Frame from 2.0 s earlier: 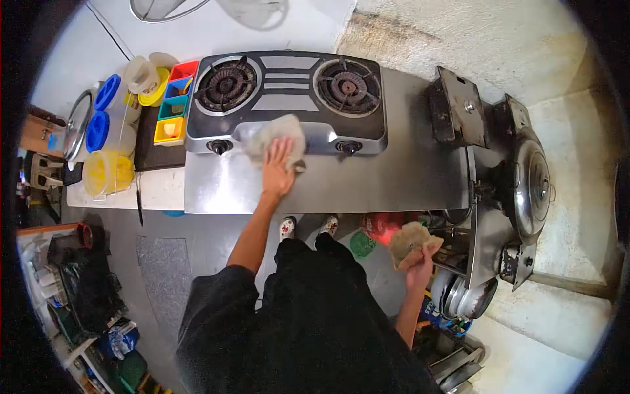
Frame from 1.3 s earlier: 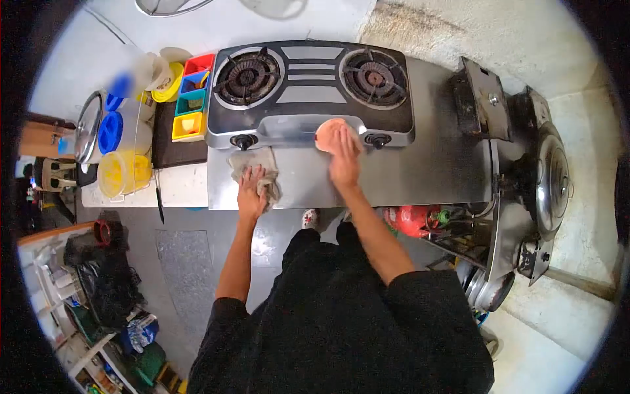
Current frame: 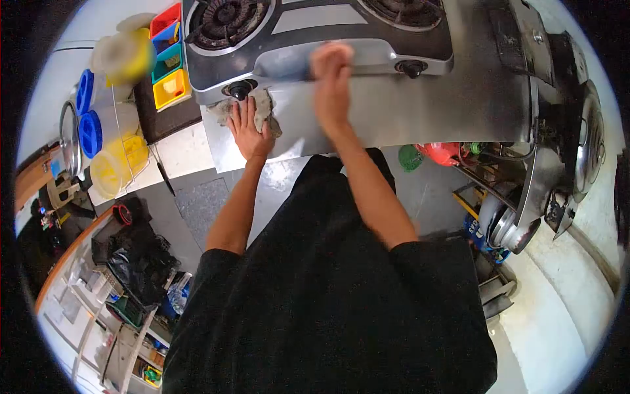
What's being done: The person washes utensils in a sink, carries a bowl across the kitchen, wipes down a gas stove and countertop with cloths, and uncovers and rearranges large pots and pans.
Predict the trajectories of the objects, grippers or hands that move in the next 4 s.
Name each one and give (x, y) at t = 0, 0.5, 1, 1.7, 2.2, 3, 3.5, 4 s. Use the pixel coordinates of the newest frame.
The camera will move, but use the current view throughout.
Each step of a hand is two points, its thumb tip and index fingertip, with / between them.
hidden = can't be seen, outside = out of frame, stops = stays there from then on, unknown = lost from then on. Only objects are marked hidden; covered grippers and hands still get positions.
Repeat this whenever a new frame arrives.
grey-beige cleaning rag: (248, 110) (246, 110) (244, 112) (243, 111) (244, 112) (259, 116) (289, 134) (255, 114)
round tan scrubbing cloth: (332, 59) (281, 77) (266, 70) (385, 79) (382, 78) (391, 112) (467, 160) (474, 174)
left hand: (266, 122)/(252, 97) (266, 123)/(252, 99) (265, 120)/(251, 98) (266, 119)/(250, 97) (266, 117)/(250, 96) (243, 117)/(246, 104) (246, 160)/(264, 121) (247, 114)/(250, 90)
right hand: (325, 76)/(342, 48) (290, 93)/(293, 68) (283, 90)/(280, 58) (360, 88)/(379, 70) (363, 83)/(390, 67) (390, 120)/(395, 104) (473, 162)/(470, 155) (484, 176)/(480, 170)

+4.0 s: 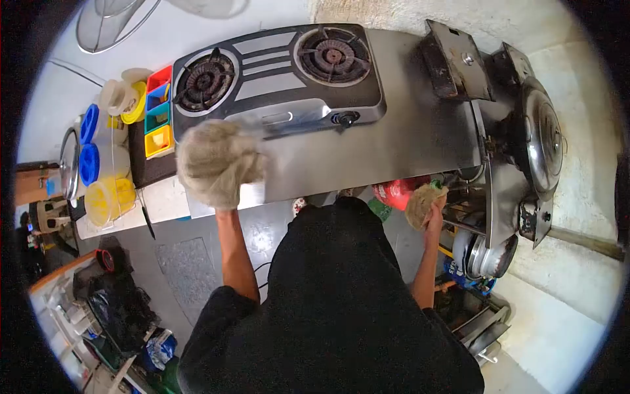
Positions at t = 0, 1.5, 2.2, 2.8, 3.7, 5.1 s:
grey-beige cleaning rag: (219, 163) (320, 97) (319, 93) (366, 95) (353, 106) (286, 178)
left hand: (212, 161)/(216, 144) (334, 109)/(329, 92) (334, 105)/(328, 90) (383, 110)/(386, 97) (356, 134)/(368, 127) (264, 188)/(264, 188)
right hand: (434, 204)/(430, 200) (420, 186)/(425, 186) (418, 190)/(427, 189) (417, 191)/(427, 190) (421, 188)/(424, 184) (423, 187)/(428, 186)

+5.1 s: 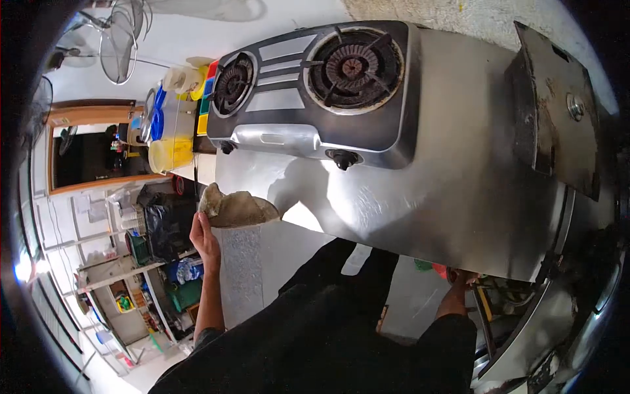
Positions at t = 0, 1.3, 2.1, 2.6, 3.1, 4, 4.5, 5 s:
grey-beige cleaning rag: (236, 208) (238, 195) (239, 192) (237, 192) (238, 196) (282, 174) (272, 180) (275, 177)
round tan scrubbing cloth: hidden (361, 172) (330, 175) (323, 171) (349, 176) (436, 161) (433, 151) (428, 59)
left hand: (201, 214)/(211, 211) (214, 183)/(224, 182) (228, 175)/(234, 175) (226, 176)/(231, 175) (223, 176)/(230, 176) (312, 192)/(320, 182) (303, 202)/(312, 194) (308, 198)/(317, 191)
right hand: (468, 262)/(476, 264) (307, 177)/(314, 168) (270, 153)/(276, 155) (269, 154)/(275, 156) (308, 162)/(318, 165) (357, 180)/(366, 176) (405, 145)/(411, 144) (416, 46)/(420, 46)

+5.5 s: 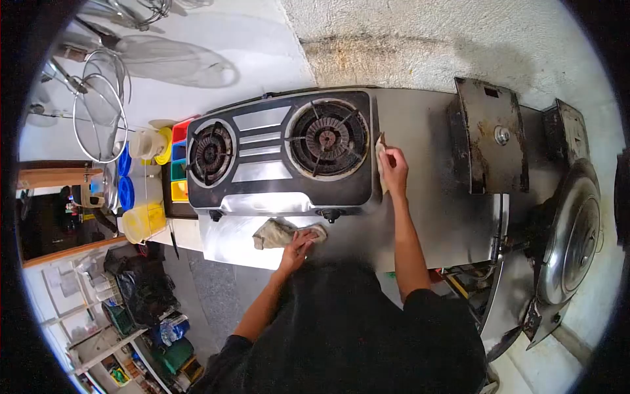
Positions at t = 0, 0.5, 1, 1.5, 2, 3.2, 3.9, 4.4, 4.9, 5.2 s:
grey-beige cleaning rag: (279, 234) (282, 232) (287, 230) (270, 236) (267, 252) (438, 132) (386, 200) (243, 249) (190, 242) (197, 232)
round tan scrubbing cloth: (381, 160) (375, 126) (373, 208) (297, 223) (185, 229) stops
left hand: (310, 243)/(315, 237) (313, 239)/(318, 233) (322, 238)/(327, 231) (310, 257)/(314, 247) (247, 248)/(253, 244) (266, 275)/(269, 273) (265, 285)/(269, 284) (242, 289)/(247, 283) (173, 266)/(178, 256) (225, 259)/(227, 254)
right hand: (382, 149)/(385, 151) (381, 114)/(383, 115) (380, 211)/(383, 210) (245, 245)/(247, 242) (216, 237)/(218, 230) (427, 139)/(432, 125) (379, 217)/(389, 199) (243, 274)/(242, 273) (227, 295)/(226, 289) (334, 328)/(337, 326)

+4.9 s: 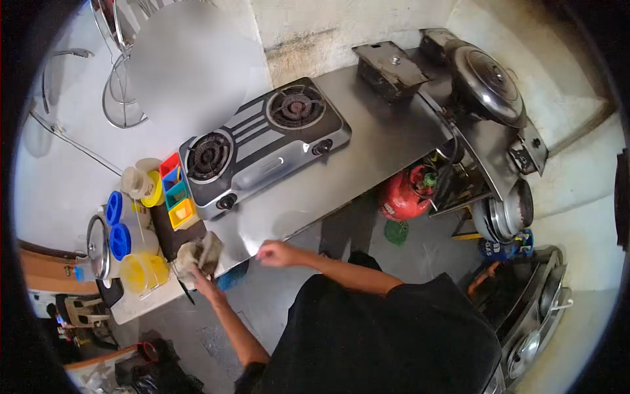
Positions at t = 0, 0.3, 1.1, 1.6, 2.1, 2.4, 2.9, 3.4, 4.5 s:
left hand: (194, 268)/(197, 262) (248, 251)/(248, 249) (354, 373)/(355, 371) outside outside outside outside (495, 337)/(496, 335) (516, 209)/(515, 208)
right hand: (268, 264)/(263, 259) (386, 266)/(386, 264) (312, 383)/(310, 378) outside outside outside outside (420, 366)/(415, 362) (477, 324)/(472, 325)

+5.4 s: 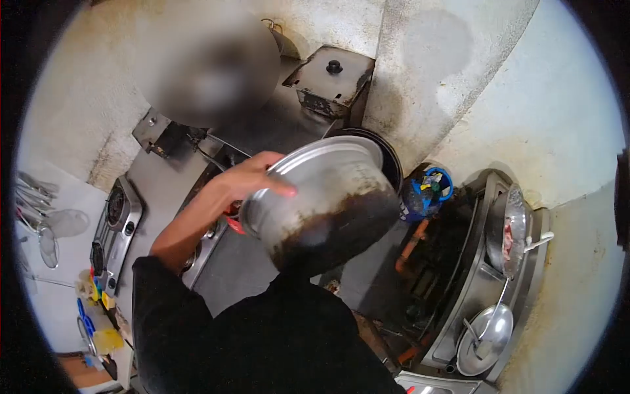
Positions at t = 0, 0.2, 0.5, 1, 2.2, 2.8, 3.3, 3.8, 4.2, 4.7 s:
aluminum pot with burnt bottom: (323, 205) (289, 192) (265, 143) (268, 136) stops
large steel lid: (359, 173) (359, 173) (359, 173) (359, 173) (357, 170) (352, 169) (360, 170) (358, 168) (324, 182) (297, 213)
steel wok with spatula and ladle: (485, 339) (485, 339) (485, 339) (485, 339) (487, 337) (485, 341) (497, 337) (468, 290) (427, 234) (358, 183)
left hand: (293, 194)/(302, 172) (256, 202)/(264, 178) (250, 190)/(258, 177) (251, 176)/(258, 163) (355, 156)/(355, 157) (342, 170)/(342, 167) (345, 172)/(345, 169) (353, 179)/(348, 168) (323, 216)/(316, 201) (301, 254)/(295, 255)
right hand: (366, 319)/(361, 321) (359, 312)/(353, 314) (363, 305)/(358, 305) (397, 322)/(395, 321) (468, 370)/(469, 379) (451, 365)/(449, 369) (461, 372)/(458, 379) (446, 338)/(444, 343) (431, 285)/(432, 283) (378, 223)/(380, 226)

